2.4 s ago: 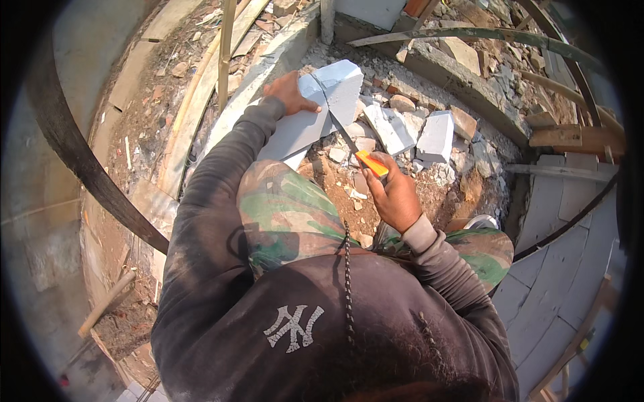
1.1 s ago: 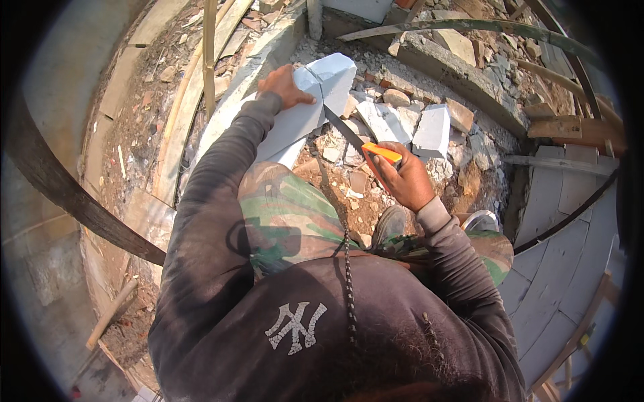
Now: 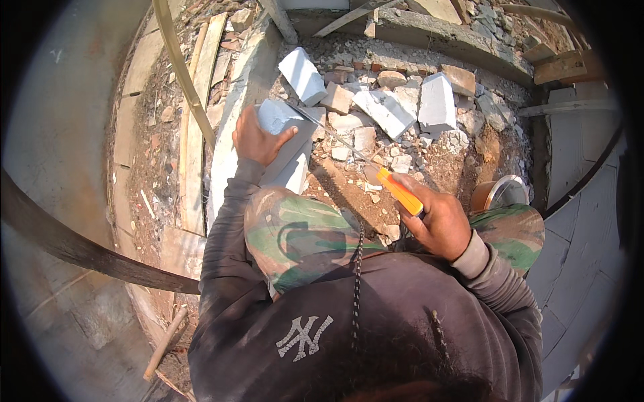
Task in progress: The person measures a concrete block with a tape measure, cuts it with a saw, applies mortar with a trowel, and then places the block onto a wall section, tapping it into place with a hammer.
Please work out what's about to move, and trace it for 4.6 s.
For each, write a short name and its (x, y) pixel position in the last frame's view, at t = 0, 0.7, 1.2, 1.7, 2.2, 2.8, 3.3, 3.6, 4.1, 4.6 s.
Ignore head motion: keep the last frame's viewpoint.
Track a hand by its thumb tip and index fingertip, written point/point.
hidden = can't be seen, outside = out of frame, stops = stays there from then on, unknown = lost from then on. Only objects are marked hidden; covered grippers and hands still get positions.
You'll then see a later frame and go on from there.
hand saw with yellow-orange handle: (362, 161) (333, 134) (357, 109) (537, 149) (484, 148) (490, 151) stops
large white concrete block: (286, 129) (271, 125) (278, 120) (295, 123) (390, 88) (387, 100) (384, 100) (379, 99) (403, 94) (417, 89)
trowel with wooden handle: hidden hidden hidden hidden (506, 233) (499, 218) (493, 216) (488, 216) (490, 210) (489, 131)
left hand: (296, 131)/(264, 114) (282, 139)/(244, 131) (284, 137)/(245, 124) (288, 145)/(267, 125) (379, 101)/(363, 70) (361, 133)/(359, 78) (362, 133)/(351, 96) (352, 135)/(342, 90) (376, 125)/(370, 86) (404, 110)/(384, 81)
right hand: (405, 209)/(403, 174) (374, 210)/(366, 160) (401, 151)/(396, 122) (554, 196)/(560, 179) (452, 160)/(457, 145) (503, 236)/(506, 230) (497, 238)/(496, 235) (489, 240)/(489, 239) (487, 229)/(482, 232) (484, 157)/(475, 148)

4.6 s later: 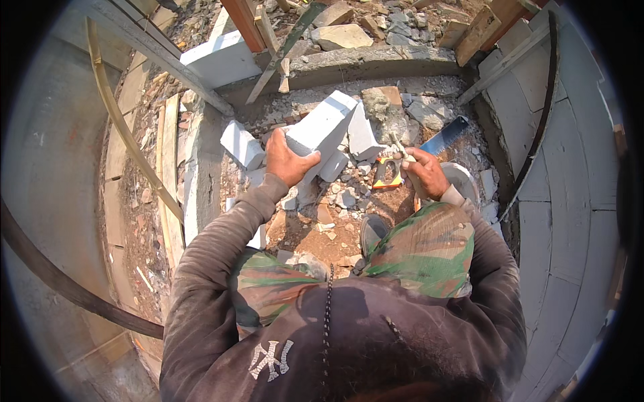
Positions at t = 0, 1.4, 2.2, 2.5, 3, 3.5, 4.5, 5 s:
large white concrete block: (322, 129) (318, 131) (320, 136) (325, 137) (324, 138) (324, 138) (326, 141) (329, 140)
trowel with wooden handle: (401, 139) (350, 156) (362, 128) (359, 130) (381, 115) (387, 120) (385, 125) (349, 139)
left hand: (315, 152)/(291, 133) (321, 163)/(292, 148) (319, 166)/(292, 151) (323, 174)/(296, 154) stops
right hand: (406, 164)/(397, 160) (377, 155)/(388, 169) (387, 129)/(398, 140) (381, 130)/(392, 131) (398, 120)/(408, 130) (404, 137)/(405, 137) (405, 124)/(414, 139) (376, 137)/(392, 152)

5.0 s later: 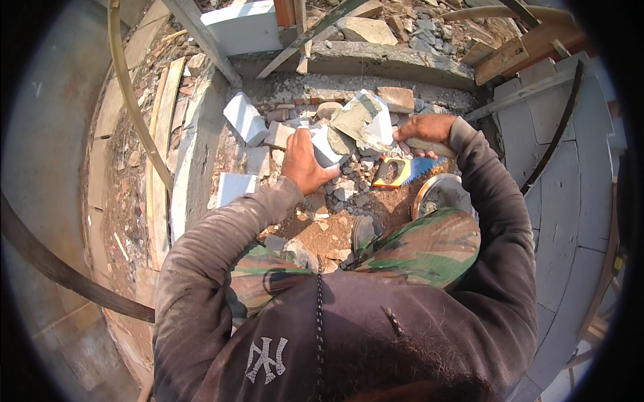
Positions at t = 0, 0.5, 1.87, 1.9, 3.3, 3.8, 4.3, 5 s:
large white concrete block: (346, 130) (345, 130) (336, 124) (337, 123) (326, 130) (319, 133) (310, 144) (320, 129)
trowel with wooden handle: (370, 133) (395, 128) (375, 125) (377, 123) (371, 129) (458, 219) (429, 213) (393, 131)
left hand: (333, 166)/(312, 139) (334, 166)/(312, 138) (335, 154)/(305, 132) (335, 155)/(304, 132) (318, 164)/(291, 145) (295, 163)/(276, 144) (290, 178)/(272, 161) (311, 157)/(289, 137)
right hand: (396, 136)/(408, 154) (416, 136)/(426, 146) (385, 164)/(385, 153) (381, 161)/(383, 149) (390, 144)/(390, 157) (465, 238)/(468, 240) (431, 226)/(433, 228) (398, 171)/(400, 161)

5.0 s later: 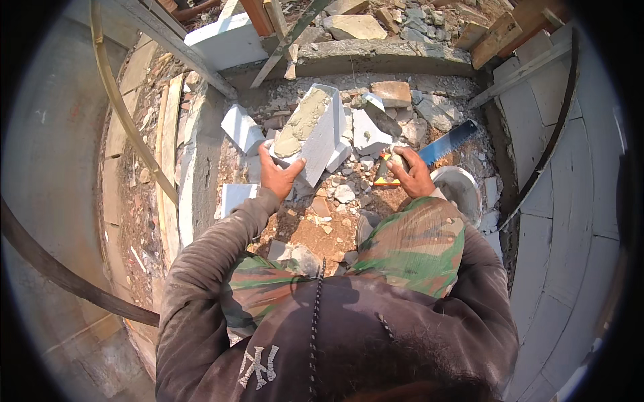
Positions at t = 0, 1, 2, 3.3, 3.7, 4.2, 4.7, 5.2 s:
trowel with wooden handle: (384, 125) (356, 96) (327, 129) (360, 142) (383, 121) (477, 156) (449, 205) (441, 206)
left hand: (302, 160)/(279, 142) (311, 155)/(281, 133) (314, 157)/(283, 130) (316, 150)/(279, 128) (299, 132)/(270, 118) (301, 132)/(268, 100) (293, 152)/(265, 119) (290, 166)/(259, 125)
right hand: (393, 166)/(396, 154) (379, 97)/(389, 108) (360, 127)/(368, 130) (383, 154)/(384, 155) (387, 147)/(387, 138) (474, 196)/(473, 195) (456, 224)/(458, 221) (447, 222)/(450, 217)

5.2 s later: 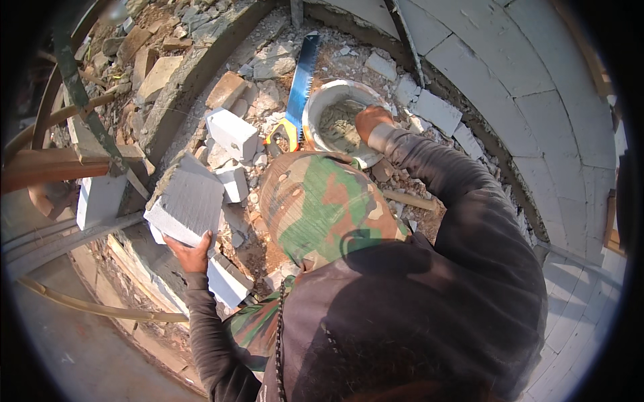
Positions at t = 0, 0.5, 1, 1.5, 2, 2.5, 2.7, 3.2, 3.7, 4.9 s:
large white concrete block: (187, 199) (185, 198) (182, 196) (174, 185) (176, 181) (177, 179) (175, 178) (175, 179) (176, 181) (179, 189)
trowel with wooden handle: (347, 129) (346, 135) (374, 120) (186, 142) (196, 137) (207, 171) (216, 157) (219, 160) (193, 144) (345, 127)
left hand: (207, 233)/(166, 228) (210, 228)/(170, 226) (208, 220)/(177, 217) (201, 200)/(177, 211) (206, 197)/(179, 208) (206, 197)/(180, 208) (208, 196)/(179, 208) (208, 194)/(181, 208) (209, 195)/(182, 210) (203, 206)/(182, 218)
right hand: (366, 135)/(365, 127) (365, 152)/(369, 149) (374, 126)/(369, 130) (224, 151)/(210, 140) (233, 146)/(222, 133) (235, 157)/(221, 153) (241, 145)/(230, 140) (240, 148)/(229, 144) (213, 123)/(206, 123) (367, 133)/(364, 127)

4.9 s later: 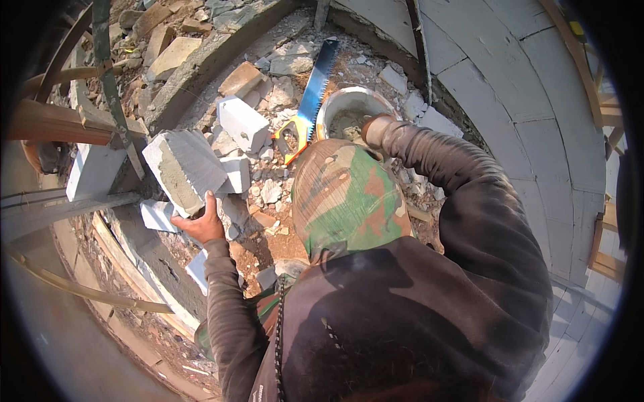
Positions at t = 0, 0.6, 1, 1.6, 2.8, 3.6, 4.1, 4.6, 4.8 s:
large white concrete block: (184, 171) (185, 169) (183, 164) (187, 164) (185, 158) (178, 163) (162, 181) (138, 274) (79, 312)
trowel with wooden handle: (354, 133) (360, 131) (228, 105) (217, 110) (216, 169) (204, 147) (206, 132) (267, 171) (230, 182)
left hand: (208, 192)/(183, 202) (208, 191)/(180, 201) (213, 187)/(185, 196) (218, 185)/(189, 194) (217, 181)/(188, 190) (209, 179)/(184, 192) (188, 206)/(167, 219) (175, 365)/(152, 351) outside/(118, 390)
right hand: (375, 141)/(372, 135) (387, 142)/(382, 151) (271, 134)/(262, 125) (257, 124)/(252, 112) (232, 154)/(250, 145) (230, 139)/(247, 143) (234, 122)/(258, 127) (314, 180)/(330, 210) (286, 187)/(307, 233)

